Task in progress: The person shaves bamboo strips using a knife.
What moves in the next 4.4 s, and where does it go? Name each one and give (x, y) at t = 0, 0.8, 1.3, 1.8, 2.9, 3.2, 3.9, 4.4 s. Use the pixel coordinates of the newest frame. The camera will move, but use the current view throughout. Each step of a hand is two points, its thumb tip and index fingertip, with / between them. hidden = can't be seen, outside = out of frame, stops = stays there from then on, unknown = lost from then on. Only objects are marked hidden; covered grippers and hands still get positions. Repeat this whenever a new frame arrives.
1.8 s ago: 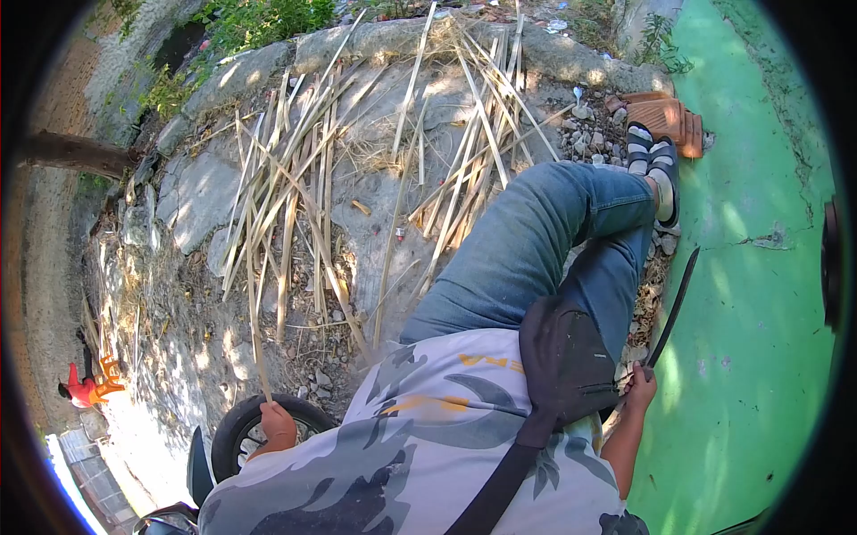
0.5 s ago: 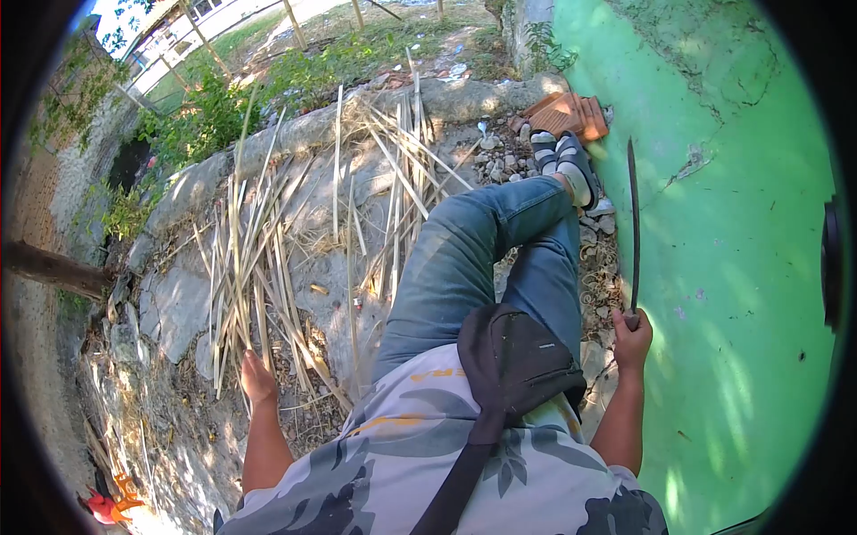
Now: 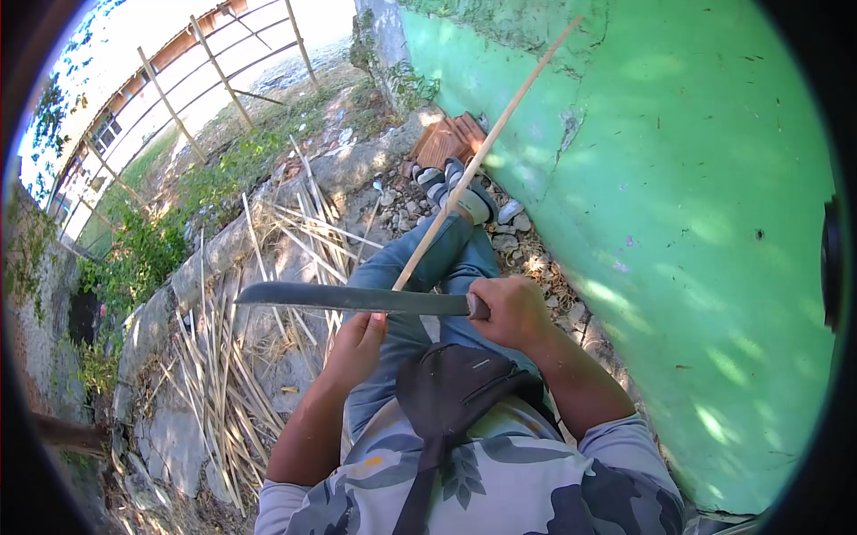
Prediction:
long steel knife: (375, 300) (336, 252) (326, 280) (335, 327) (308, 299) (307, 336) (297, 321) (294, 319)
long thin bamboo strip: (479, 158) (345, 232) (282, 239) (383, 195) (340, 234) (352, 230) (337, 235) (337, 230)
left hand: (378, 310)/(382, 333) (309, 414)/(321, 431) (308, 408)/(312, 421) (378, 357)/(367, 363) (364, 355)/(346, 366) (361, 357)/(342, 366) (350, 351)/(330, 362) (346, 347)/(326, 361)
right hand: (471, 311)/(477, 296) (422, 259)/(427, 249) (404, 291)/(413, 279) (400, 300)/(401, 291) (374, 284)/(380, 278) (372, 303)/(373, 297) (358, 290)/(364, 283) (362, 292)/(364, 285)

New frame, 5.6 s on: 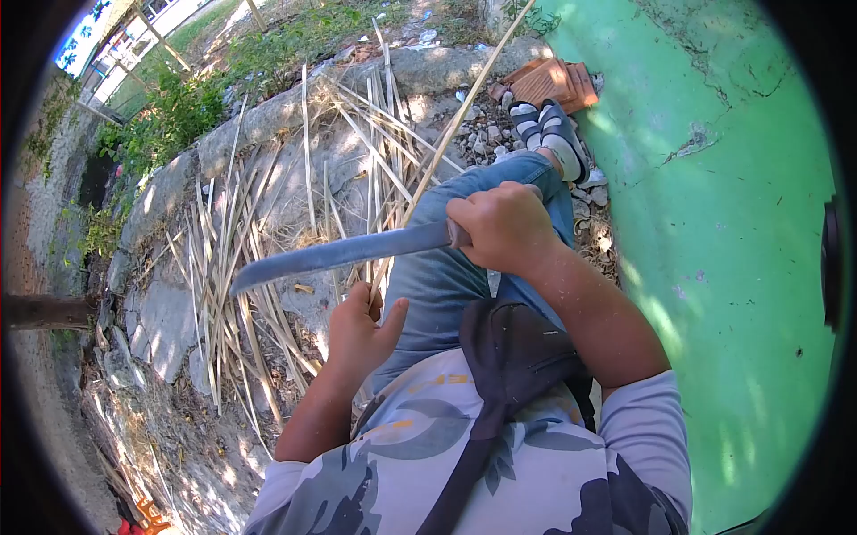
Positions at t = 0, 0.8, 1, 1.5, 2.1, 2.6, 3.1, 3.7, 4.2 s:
long steel knife: (358, 249) (344, 252) (338, 222) (332, 244) (333, 268) (323, 258) (315, 226) (319, 275) (332, 278)
long thin bamboo strip: (442, 144) (397, 150) (389, 156) (382, 152) (397, 158) (379, 162) (354, 163) (362, 166) (386, 164)
left hand: (402, 303)/(375, 314) (380, 322)/(355, 334) (376, 323)/(351, 334) (363, 317)/(341, 330) (367, 324)/(342, 338) (365, 323)/(342, 339) (350, 316)/(329, 338) (331, 318)/(336, 334) (335, 326)/(338, 339)
right hand: (463, 233)/(469, 222) (448, 224)/(454, 217) (449, 200)/(455, 196) (444, 211)/(450, 200) (429, 226)/(436, 216) (425, 226)/(428, 215) (422, 199)/(426, 190) (410, 226)/(412, 220) (425, 229)/(427, 218)

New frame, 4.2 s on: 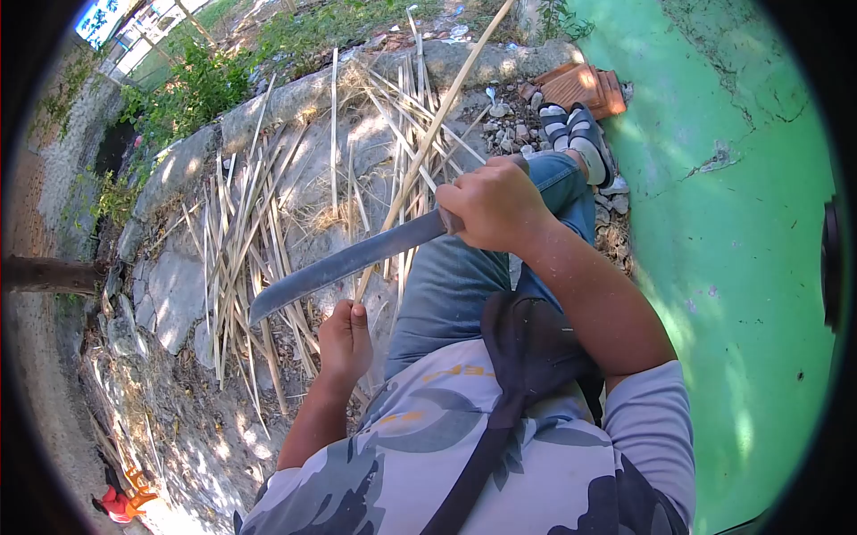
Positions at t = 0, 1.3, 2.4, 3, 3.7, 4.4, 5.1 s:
long steel knife: (362, 254) (363, 215) (503, 95) (618, 238) (507, 232) (470, 245) (460, 205)
long thin bamboo strip: (423, 147) (406, 152) (342, 94) (582, 166) (591, 169) (578, 167) (549, 152)
left hand: (357, 305)/(358, 319) (349, 319)/(353, 332) (331, 304)/(354, 319) (443, 299)/(439, 319) (495, 281)/(490, 287) (494, 275)/(483, 283) (487, 274)/(475, 277)
right hand: (460, 213)/(464, 203) (473, 195)/(477, 186) (578, 238)/(590, 218) (633, 345)/(644, 330) (578, 267)/(592, 260) (554, 267)/(566, 260) (555, 233)/(568, 228)

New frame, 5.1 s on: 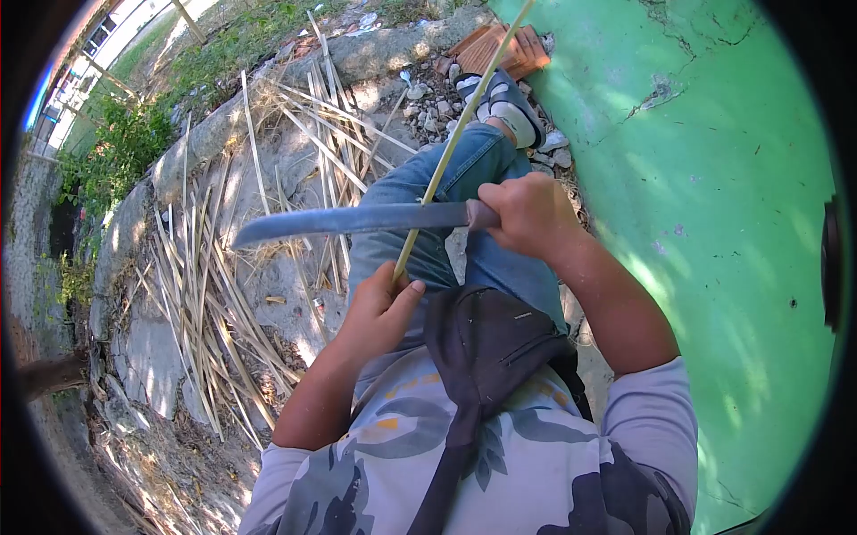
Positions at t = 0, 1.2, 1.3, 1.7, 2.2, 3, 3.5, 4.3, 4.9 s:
long steel knife: (372, 218) (362, 160) (352, 176) (356, 151) (377, 101) (341, 251) (322, 229) (332, 185) (377, 130)
long thin bamboo strip: (458, 134) (410, 123) (407, 119) (409, 116) (406, 120) (426, 135) (394, 126) (394, 140) (421, 131)
left hand: (418, 284)/(408, 287) (391, 276)/(375, 292) (383, 273)/(367, 290) (379, 287)/(356, 300) (380, 298)/(352, 310) (395, 322)/(367, 320) (393, 305)/(363, 310) (395, 309)/(365, 311) (393, 319)/(363, 322)
right hand: (484, 220)/(497, 213) (480, 189)/(489, 179) (472, 198)/(483, 188) (483, 173)/(493, 160) (486, 154)/(498, 148) (461, 225)/(467, 212) (448, 211)/(456, 198) (455, 185)/(458, 174) (499, 157)/(498, 145)

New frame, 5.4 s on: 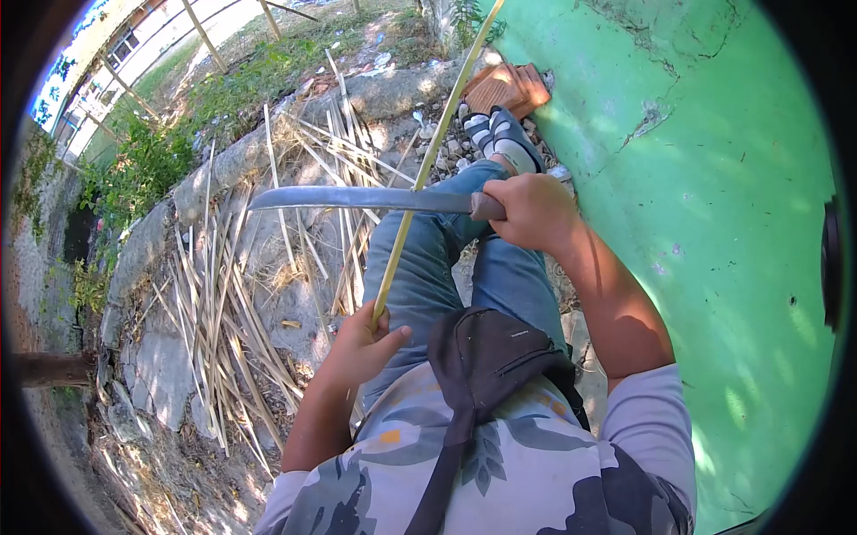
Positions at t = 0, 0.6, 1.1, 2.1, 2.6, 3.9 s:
long steel knife: (386, 199) (390, 233) (402, 208) (459, 118) (638, 116) (380, 191)
long thin bamboo strip: (431, 154) (458, 155) (463, 157) (407, 148) (527, 156) (564, 167)
left hand: (410, 332)/(386, 330) (417, 336)/(390, 335) (416, 337)/(388, 336) (381, 361)/(359, 368) (418, 374)/(395, 379) (448, 354)/(424, 350)
right hand: (491, 218)/(498, 207) (502, 224)/(505, 214) (526, 200)/(528, 190) (539, 264)/(553, 253) (582, 284)/(597, 281) (538, 285)/(545, 261)

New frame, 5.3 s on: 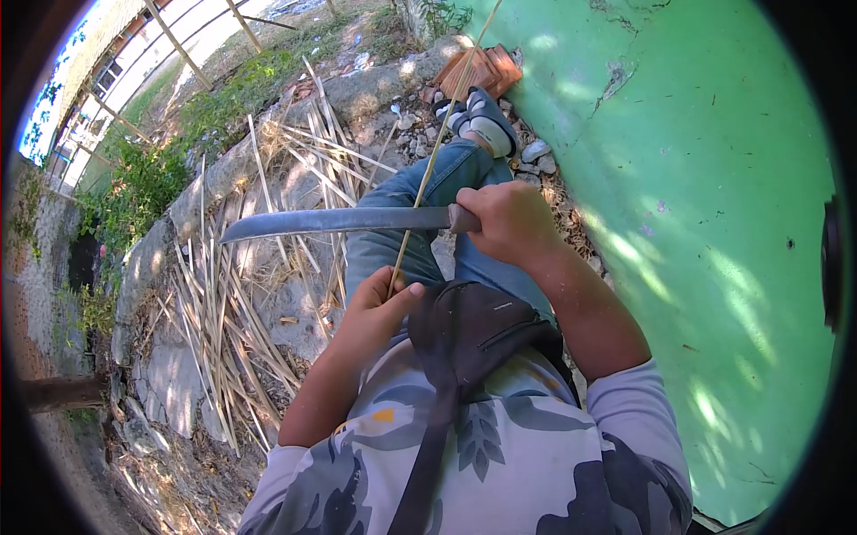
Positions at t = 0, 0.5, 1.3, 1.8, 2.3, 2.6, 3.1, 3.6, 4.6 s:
long steel knife: (359, 218) (351, 237) (358, 207) (380, 152) (368, 170) (357, 214) (350, 236) (347, 251) (363, 206)
long thin bamboo strip: (441, 138) (429, 146) (426, 156) (420, 158) (429, 161) (431, 164) (426, 163) stops
left hand: (422, 284)/(405, 289) (414, 284)/(397, 289) (419, 292)/(399, 295) (416, 288)/(397, 292) (418, 295)/(400, 296) (426, 296)/(407, 293) (413, 298)/(395, 294) (420, 303)/(398, 294) (424, 309)/(397, 297)
right hand: (465, 221)/(471, 211) (461, 224)/(463, 210) (464, 204)/(467, 195) (480, 167)/(489, 162) (475, 185)/(482, 175) (457, 209)/(463, 201) (454, 225)/(458, 216) (452, 230)/(453, 218) (466, 199)/(471, 189)

